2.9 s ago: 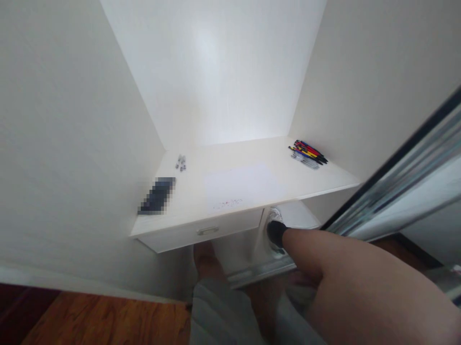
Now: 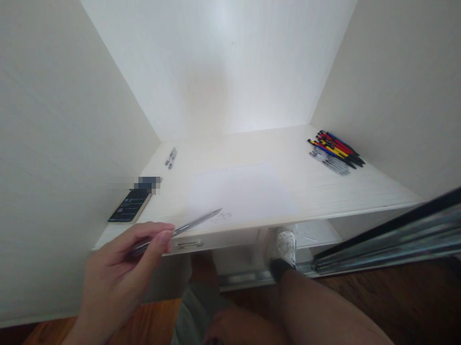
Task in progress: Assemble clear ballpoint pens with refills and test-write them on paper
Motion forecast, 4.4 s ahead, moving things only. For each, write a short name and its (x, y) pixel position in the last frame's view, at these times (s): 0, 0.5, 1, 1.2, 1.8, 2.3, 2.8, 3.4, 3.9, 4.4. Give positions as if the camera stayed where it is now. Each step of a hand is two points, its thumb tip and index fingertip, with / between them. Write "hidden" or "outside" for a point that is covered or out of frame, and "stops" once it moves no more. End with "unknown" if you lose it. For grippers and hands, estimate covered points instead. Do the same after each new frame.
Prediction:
clear ballpoint pen barrel: (176, 232) (155, 252) (188, 227) (231, 208) (261, 199) stops
left hand: (166, 232)/(169, 231) (144, 253)/(146, 261) (179, 224)/(179, 230) (230, 205)/(228, 208) (238, 191)/(221, 192) (236, 206)/(221, 194) stops

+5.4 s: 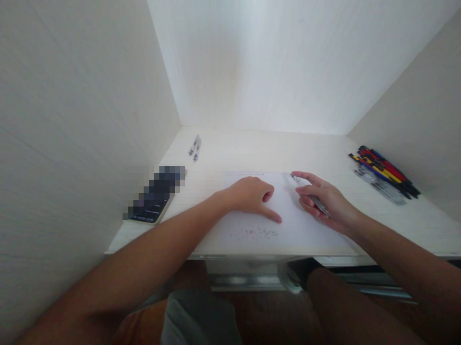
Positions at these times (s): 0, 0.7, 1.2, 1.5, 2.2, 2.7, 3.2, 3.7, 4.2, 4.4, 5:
clear ballpoint pen barrel: (310, 196) (298, 186) (294, 178) (292, 177) (281, 173) (290, 174) (290, 176) (290, 175) (285, 175) (286, 174) (281, 173)
left hand: (283, 224)/(263, 202) (281, 216)/(264, 202) (288, 187)/(272, 196) (288, 187)/(267, 197) (279, 181)/(267, 195) (276, 174)/(263, 187) (277, 175)/(262, 187) (274, 172)/(260, 189) (271, 175)/(267, 185) (269, 174)/(268, 173) (266, 168)/(263, 175)
right hand: (296, 190)/(291, 174) (290, 185)/(283, 168) (294, 168)/(297, 170) (293, 169)/(296, 173) (284, 167)/(286, 169) (290, 171)/(291, 173) (292, 172)/(288, 173) (292, 173)/(284, 173) (297, 168)/(291, 171) (294, 171)/(292, 172) (292, 177)/(289, 171)

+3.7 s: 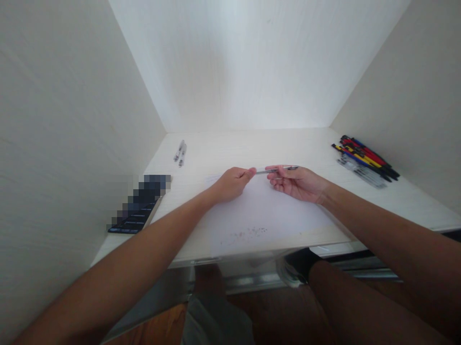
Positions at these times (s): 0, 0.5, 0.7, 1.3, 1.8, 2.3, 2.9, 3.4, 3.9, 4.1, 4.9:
left hand: (257, 169)/(245, 187) (254, 173)/(251, 183) (253, 171)/(252, 171) (249, 166)/(247, 173) (247, 163)/(245, 176) (244, 162)/(243, 175) (245, 162)/(243, 177) (255, 172)/(249, 179) (259, 177)/(253, 172) (260, 182)/(257, 173) (255, 175)/(255, 181)
right hand: (274, 169)/(268, 169) (280, 162)/(274, 167) (277, 166)/(275, 168) (275, 172)/(272, 167) (273, 173)/(272, 168) (273, 172)/(272, 171) (271, 175)/(270, 170) (271, 178)/(271, 171) (271, 179)/(272, 171) (270, 179)/(272, 172) (267, 174)/(267, 172)

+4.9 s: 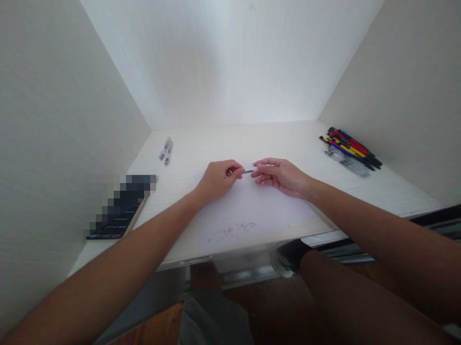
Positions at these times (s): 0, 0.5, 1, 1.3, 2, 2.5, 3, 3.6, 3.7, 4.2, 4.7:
clear ballpoint pen barrel: (258, 171) (259, 171) (264, 169) (266, 169) (265, 169) (283, 167) (282, 169) (285, 167) (288, 169) (280, 166) hidden
right hand: (256, 169)/(255, 167) (256, 173)/(257, 168) (257, 174)/(259, 169) (258, 173)/(259, 168) (258, 171)/(259, 167) (276, 172)/(275, 169) (272, 174)/(271, 175) (280, 172)/(281, 174) (284, 172)/(286, 173) (281, 170)/(280, 168) (262, 170)/(257, 165)

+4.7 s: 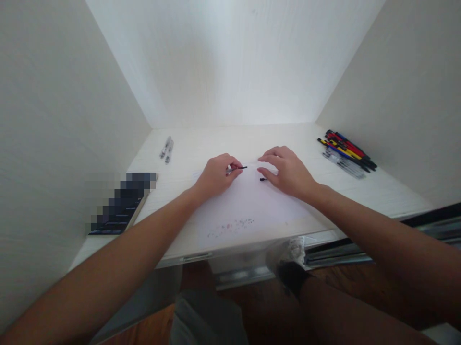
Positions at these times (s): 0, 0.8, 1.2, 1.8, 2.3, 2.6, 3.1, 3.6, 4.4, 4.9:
clear pen grip section: (231, 171) (239, 156) (237, 151) (227, 156) (228, 161) (227, 156) (227, 159) (231, 169) hidden hidden
black ink refill: (241, 168) (248, 172) (246, 175) (254, 171) (280, 161) (276, 163) (273, 164) (271, 167) (264, 169) (256, 178)
left hand: (239, 170)/(241, 170) (247, 165)/(245, 162) (243, 160)/(241, 154) (232, 154)/(224, 138) (236, 161)/(232, 161) (233, 155)/(229, 155) (232, 153)/(233, 147) (241, 169)/(236, 171) (244, 173)/(245, 160) (245, 172)/(246, 172)
right hand: (261, 170)/(257, 164) (247, 178)/(248, 183) (246, 187)/(247, 192) (254, 185)/(255, 189) (271, 173)/(271, 177) (267, 177)/(268, 179) (265, 179)/(267, 179) (263, 180)/(266, 183) (264, 179)/(267, 189) (263, 185)/(263, 191)

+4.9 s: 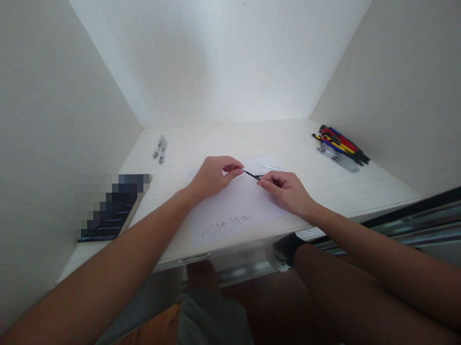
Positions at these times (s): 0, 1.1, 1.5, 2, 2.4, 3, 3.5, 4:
black ink refill: (253, 175) (251, 142) (233, 148) (231, 150) stops
left hand: (241, 170)/(243, 169) (248, 184)/(247, 189) (253, 191)/(249, 194) stops
right hand: (260, 182)/(260, 188) (235, 144)/(238, 147) (221, 157)/(225, 157) (225, 160)/(225, 161) stops

